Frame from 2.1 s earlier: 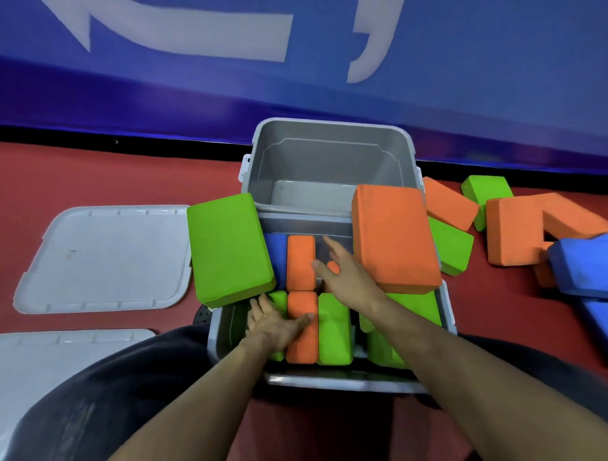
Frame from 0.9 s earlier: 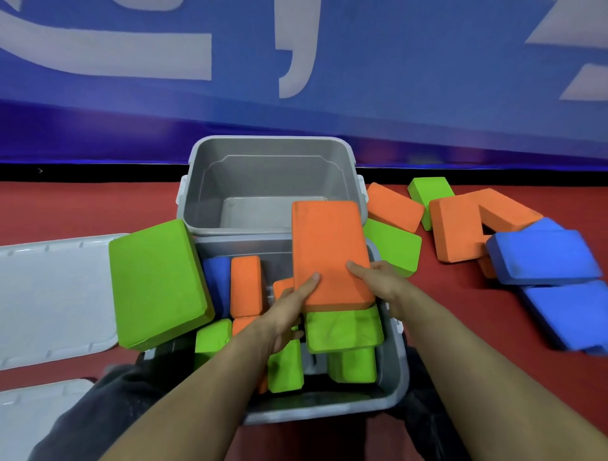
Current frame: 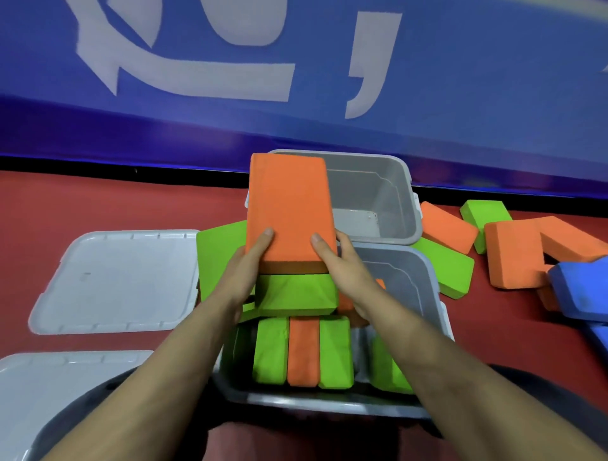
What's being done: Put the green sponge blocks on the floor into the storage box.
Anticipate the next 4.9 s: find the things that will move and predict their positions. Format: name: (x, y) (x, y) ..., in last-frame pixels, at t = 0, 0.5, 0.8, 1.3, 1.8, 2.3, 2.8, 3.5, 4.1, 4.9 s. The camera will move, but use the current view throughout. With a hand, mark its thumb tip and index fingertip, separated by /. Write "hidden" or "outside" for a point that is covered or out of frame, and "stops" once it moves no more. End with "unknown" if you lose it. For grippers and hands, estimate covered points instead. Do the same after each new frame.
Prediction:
orange sponge block: (291, 211) (231, 219) (236, 212) (273, 219) (283, 219) (354, 213) (354, 213) (354, 213) (354, 213) (312, 183)
green sponge block: (295, 293) (246, 297) (265, 297) (300, 302) (309, 299) (316, 257) (317, 257) (309, 253) (330, 238) (325, 232)
green sponge block: (219, 255) (219, 255) (219, 255) (219, 255) (219, 255) (261, 242) (261, 241) (260, 235) (278, 258) (286, 239)
left hand: (271, 229)/(271, 238) (217, 233)/(185, 244) (261, 243)/(243, 219) (297, 272)/(284, 245) (307, 269)/(286, 245) (321, 290)/(299, 257) (315, 292)/(301, 248) (314, 278)/(305, 256) (325, 198)/(306, 201) (327, 203)/(311, 210)
right hand: (310, 232)/(318, 227) (250, 233)/(269, 230) (269, 237)/(274, 233) (321, 244)/(312, 251) (347, 279)/(370, 280) (352, 287)/(379, 273) (391, 280)/(397, 276) (342, 227)/(350, 229) (326, 216)/(340, 211) (317, 232)/(334, 225)

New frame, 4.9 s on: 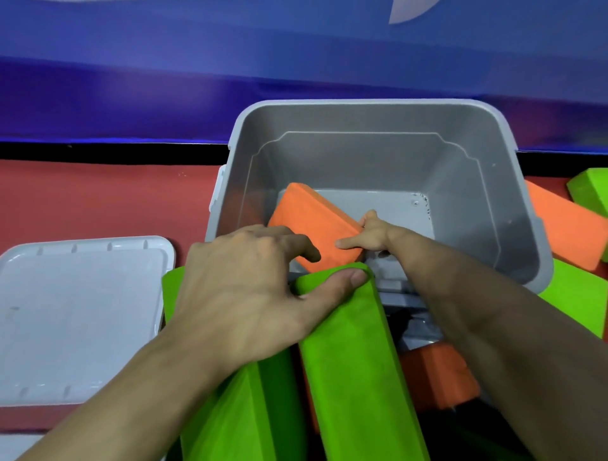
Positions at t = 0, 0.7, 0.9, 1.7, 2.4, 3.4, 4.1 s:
green sponge block: (359, 366) (345, 444) outside outside (315, 459) (303, 445) (284, 437)
green sponge block: (242, 404) outside outside outside hidden hidden hidden
left hand: (364, 272)/(321, 257) (330, 348)/(295, 272) outside/(263, 343) outside/(281, 372) outside/(278, 391) outside/(210, 335) (307, 449)/(203, 331)
right hand: (335, 245)/(363, 226) outside outside outside/(469, 446) (548, 447)/outside outside outside

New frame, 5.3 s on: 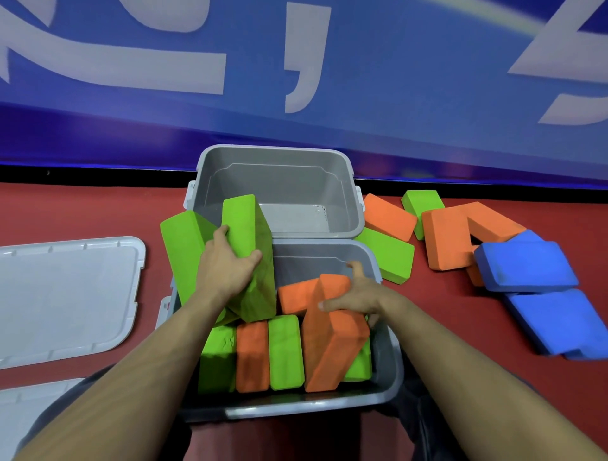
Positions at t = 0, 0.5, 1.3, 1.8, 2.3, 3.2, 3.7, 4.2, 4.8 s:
orange sponge block: (333, 333) (326, 343) (318, 347) stops
green sponge block: (250, 257) (250, 258) (252, 255) (252, 255) (252, 255) (235, 228) stops
orange sponge block: (298, 296) (298, 296) (298, 296) (298, 296) (298, 296) (278, 270) (284, 270) stops
green sponge block: (359, 361) (359, 361) (359, 361) (350, 344) (346, 344) stops
left hand: (259, 252)/(224, 227) (261, 254)/(225, 229) (265, 252)/(230, 225) (264, 252)/(230, 225) (265, 251)/(230, 223) (239, 222)/(203, 201) (241, 222)/(207, 203) (237, 221)/(204, 203) (235, 223)/(203, 204)
right hand: (317, 308)/(345, 271) (305, 347)/(317, 300) (310, 333)/(322, 309) (326, 340)/(348, 309) (331, 340)/(341, 314) (295, 290)/(303, 267) (300, 290)/(312, 267) (292, 279)/(313, 271) (293, 260)/(319, 271)

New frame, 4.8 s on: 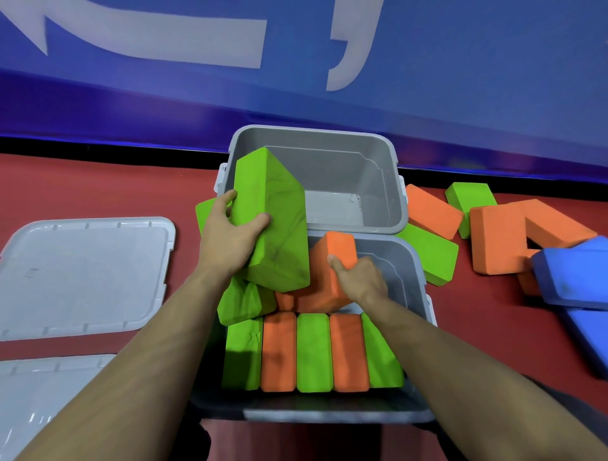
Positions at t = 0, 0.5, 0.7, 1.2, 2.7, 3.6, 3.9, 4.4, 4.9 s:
green sponge block: (271, 219) (274, 218) (270, 218) (272, 216) (373, 251) (349, 267) (347, 266) (341, 274) (339, 277)
green sponge block: (235, 282) (235, 282) (235, 282) (235, 282) (247, 258) (261, 239) (265, 227) (276, 218) (289, 216)
orange sponge block: (330, 271) (326, 275) (323, 275) (313, 285) (316, 274) stops
left hand: (272, 214)/(236, 191) (276, 214)/(240, 190) (269, 215)/(235, 189) (265, 214)/(234, 191) (255, 215)/(210, 200) (279, 231)/(236, 216) (280, 226)/(238, 199) (294, 224)/(252, 195) (303, 232)/(264, 201)
right hand: (330, 257)/(356, 269) (311, 266)/(335, 277) (312, 274)/(328, 277) (304, 286)/(315, 283) (372, 221)/(376, 241) (340, 238)/(351, 258) (340, 244)/(347, 261) (334, 256)/(347, 277) (334, 267)/(341, 284)

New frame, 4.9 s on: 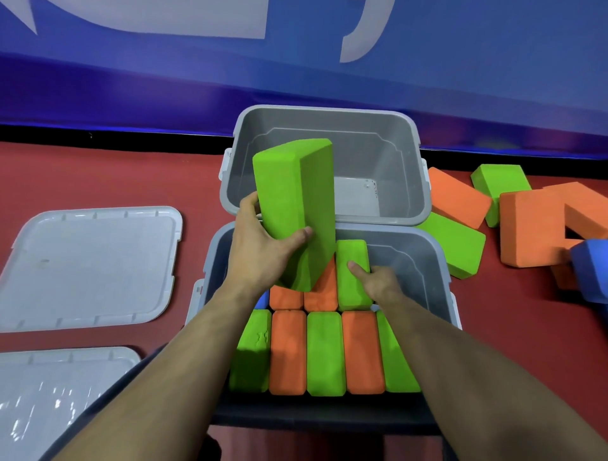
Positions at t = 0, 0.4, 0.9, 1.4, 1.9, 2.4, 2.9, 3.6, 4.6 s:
green sponge block: (295, 212) (305, 203) (423, 224) (408, 256) (404, 259) (394, 264) (383, 276) outside outside
gray storage box: (325, 328) (325, 328) (325, 328) (325, 328) (325, 328) (325, 328) (325, 328) (320, 327) (598, 372)
left hand: (312, 230)/(269, 194) (324, 234)/(274, 196) (379, 280)/(387, 239) (356, 297)/(370, 258) (361, 293)/(351, 248) (357, 302)/(353, 249) (356, 302)/(353, 252) (247, 280)/(192, 257) (461, 309)/(444, 323)
right hand: (348, 263)/(355, 280) (383, 235)/(378, 255) (409, 206)/(411, 205) (402, 244)/(403, 241) (398, 254)/(396, 251) (384, 252)/(383, 260) (374, 272)/(374, 271) (393, 306)/(412, 286) (501, 349)/(494, 345)

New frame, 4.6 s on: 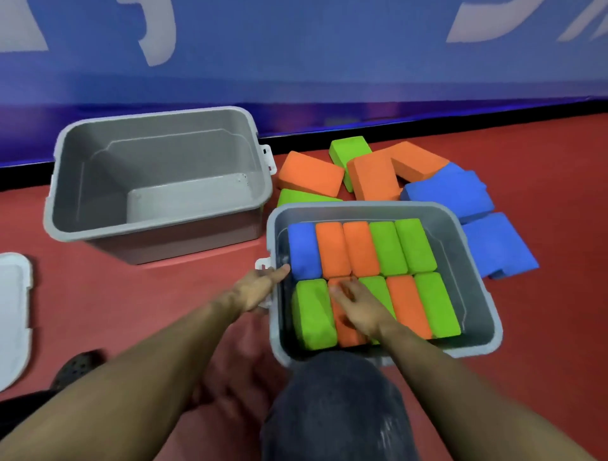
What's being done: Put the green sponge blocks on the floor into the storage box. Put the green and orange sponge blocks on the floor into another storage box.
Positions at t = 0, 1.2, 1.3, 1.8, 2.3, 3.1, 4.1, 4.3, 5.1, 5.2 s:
gray storage box: (380, 281) (427, 272) stops
gray storage box: (160, 183) (160, 183) (160, 183) (163, 176) (166, 252) (204, 213) stops
green sponge block: (306, 198) (306, 198) (306, 198) (306, 198) (306, 198) (313, 217) (319, 222) (319, 218) (218, 182) (164, 208)
orange sponge block: (311, 175) (311, 175) (311, 175) (311, 175) (311, 175) (311, 175) (310, 169) (311, 163) (258, 94) (216, 122)
left hand: (287, 266)/(284, 282) (251, 245)/(243, 241) (218, 233)/(204, 219) (184, 222)/(174, 231) (185, 306)/(160, 314) (294, 185)/(273, 193) (310, 187)/(288, 214) (310, 181)/(287, 210) (208, 134)/(198, 155) (155, 167)/(145, 182)
right hand: (326, 289)/(337, 287) (329, 271)/(352, 251) (306, 250)/(330, 228) (215, 216)/(234, 216) (223, 269)/(246, 275) (329, 189)/(345, 199) (315, 178)/(340, 192) (317, 168)/(336, 181) (262, 108)/(303, 116) (218, 137)/(260, 136)

